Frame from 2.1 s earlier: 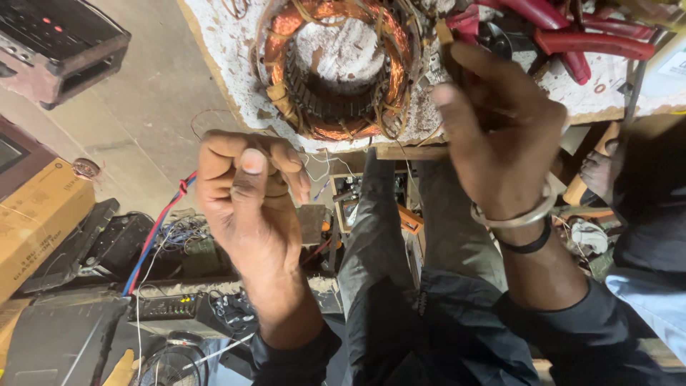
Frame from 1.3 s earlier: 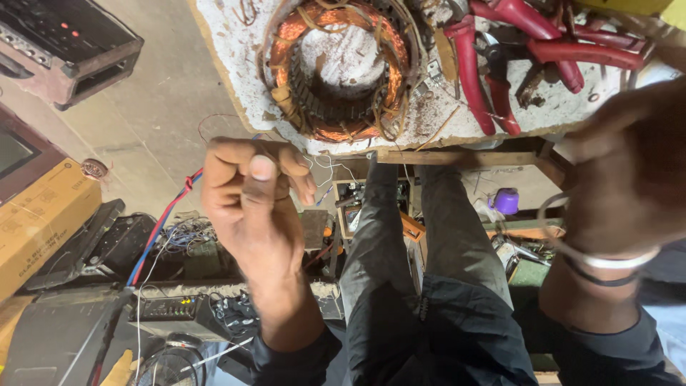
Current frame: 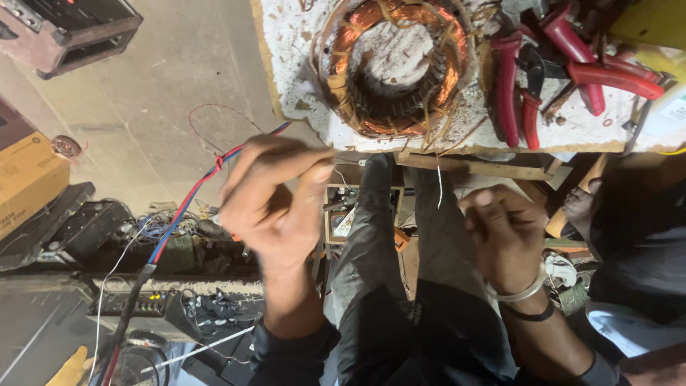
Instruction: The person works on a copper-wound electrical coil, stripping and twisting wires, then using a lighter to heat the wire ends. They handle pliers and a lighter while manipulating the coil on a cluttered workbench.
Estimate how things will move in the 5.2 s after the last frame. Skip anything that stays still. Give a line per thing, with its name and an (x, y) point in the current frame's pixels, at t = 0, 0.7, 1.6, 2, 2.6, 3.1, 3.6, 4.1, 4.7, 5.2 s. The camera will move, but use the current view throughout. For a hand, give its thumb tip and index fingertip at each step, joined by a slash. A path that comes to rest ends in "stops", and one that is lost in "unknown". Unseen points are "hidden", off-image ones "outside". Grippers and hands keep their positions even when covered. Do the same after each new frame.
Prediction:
left hand: (332, 161)/(320, 152) (310, 137)/(306, 113) (366, 320)/(364, 275) unknown
right hand: (483, 193)/(471, 205) outside outside (556, 331)/(554, 304) (575, 315)/(578, 290) (545, 313)/(550, 291) (520, 287)/(527, 263) (503, 297)/(512, 276) (523, 298)/(530, 276) (520, 308)/(525, 290)

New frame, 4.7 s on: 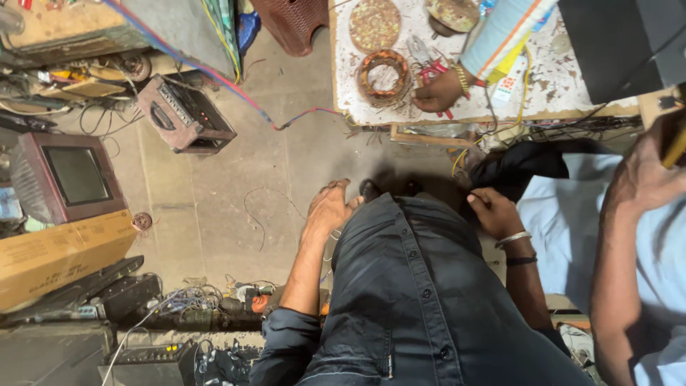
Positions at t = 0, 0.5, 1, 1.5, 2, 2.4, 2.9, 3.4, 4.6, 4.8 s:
yellow-green lighter: hidden hidden hidden hidden (307, 85) (307, 85) (386, 195) (425, 209) (370, 152) (364, 142)
left hand: (362, 199)/(346, 180) (399, 206)/(388, 184) (351, 173)/(344, 152) (293, 136)/(288, 114) (300, 156)/(298, 135) (373, 189)/(378, 169) (383, 189)/(393, 166) (404, 216)/(405, 217) (315, 212)/(313, 214) (329, 218)/(327, 219)
right hand: (469, 197)/(473, 191) (479, 227)/(483, 224) (404, 197)/(407, 198) (363, 187)/(367, 190) (370, 195)/(376, 192) (446, 219)/(460, 208) (391, 203)/(391, 200) (438, 198)/(430, 193) (379, 122)/(362, 141) (376, 112)/(357, 132)

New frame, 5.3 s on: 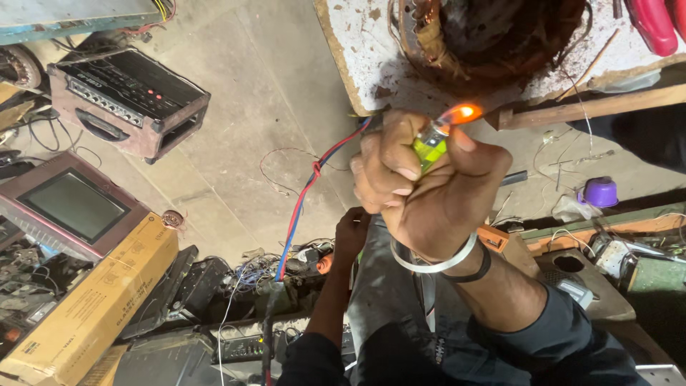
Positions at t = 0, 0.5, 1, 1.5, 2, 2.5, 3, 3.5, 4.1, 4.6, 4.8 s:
yellow-green lighter: (430, 148) (433, 144) (438, 150) (439, 147) (431, 146) (472, 193) (590, 240) (683, 199) (661, 172) outside outside
left hand: (368, 214)/(366, 210) (372, 211)/(370, 208) (369, 212)/(367, 208) (371, 213)/(369, 208) (372, 215)/(371, 205) (411, 206)/(408, 189) (428, 121)/(416, 118) (551, 152)/(567, 131) (498, 177)/(506, 179) (433, 171)/(453, 171) (427, 173)/(447, 172)
right hand: (469, 127)/(417, 184) (467, 122)/(420, 176) (473, 128)/(427, 171) (474, 123)/(427, 178) (470, 121)/(423, 178) (500, 184)/(448, 195) (560, 229)/(549, 215) outside/(646, 207) outside/(634, 170) outside outside

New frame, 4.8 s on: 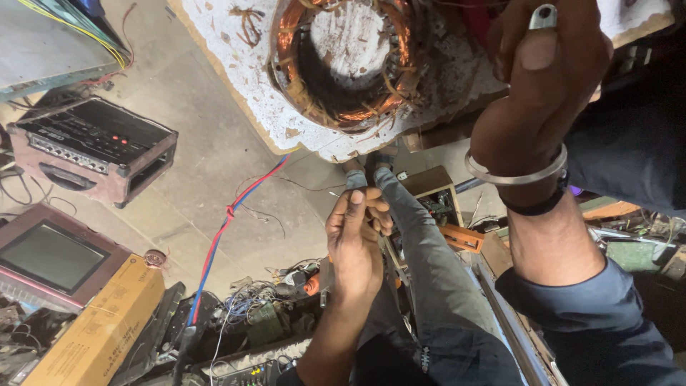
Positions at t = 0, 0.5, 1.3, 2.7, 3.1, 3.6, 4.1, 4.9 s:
yellow-green lighter: (542, 19) (539, 10) (544, 10) (499, 78) hidden hidden hidden hidden
left hand: (354, 197)/(374, 194) (349, 195)/(369, 192) (346, 195)/(366, 193) outside outside outside outside outside
right hand: (547, 38)/(499, 22) (549, 36)/(504, 40) (536, 7)/outside (525, 74)/(474, 70) (536, 63)/(477, 62) (516, 62)/(452, 62) (540, 56)/(464, 54) (555, 51)/(467, 46)

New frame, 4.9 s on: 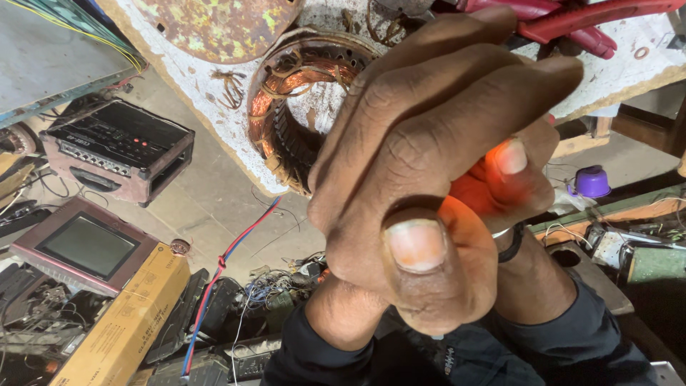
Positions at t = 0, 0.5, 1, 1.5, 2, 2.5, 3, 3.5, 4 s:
yellow-green lighter: hidden hidden (508, 140) (531, 124) (606, 186) (549, 155) outside (681, 107) (661, 143)
left hand: (404, 224)/(519, 74) (387, 222)/(500, 72) (393, 224)/(510, 63) (381, 162)/(424, 64) (436, 124)/(442, 95) (442, 122)/(434, 97) (414, 112)/(405, 87) (416, 115)/(409, 91) (408, 154)/(356, 121)
right hand: (527, 162)/(446, 124) (528, 164)/(443, 123) (554, 164)/(455, 122) (596, 173)/(491, 113) (512, 139)/(526, 107) (475, 109)/(473, 80) (541, 17)/outside (502, 71)/(523, 36) (527, 107)/(555, 75)

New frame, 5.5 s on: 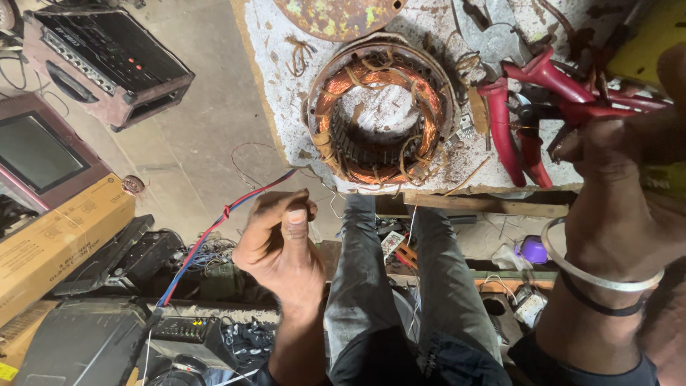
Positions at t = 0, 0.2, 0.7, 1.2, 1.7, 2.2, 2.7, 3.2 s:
yellow-green lighter: hidden hidden (475, 246) (508, 245) (540, 240) (658, 118) (557, 151) (557, 151)
thin coil lead wire with silver tip: (413, 223) (413, 223) (421, 217) (440, 211) (460, 205) hidden hidden hidden
left hand: (299, 209)/(297, 198) (289, 220)/(290, 208) (379, 227)/(386, 210) (319, 204)/(317, 196) (294, 221)/(297, 222) (312, 239)/(316, 226) (423, 274)/(419, 259) (320, 328)/(318, 318)
right hand: (592, 142)/(623, 105) (578, 179)/(586, 154) (426, 243)/(420, 239) (456, 240)/(455, 234) (487, 226)/(488, 228) (632, 169)/(656, 159) (521, 287)/(578, 261) (533, 342)/(542, 325)

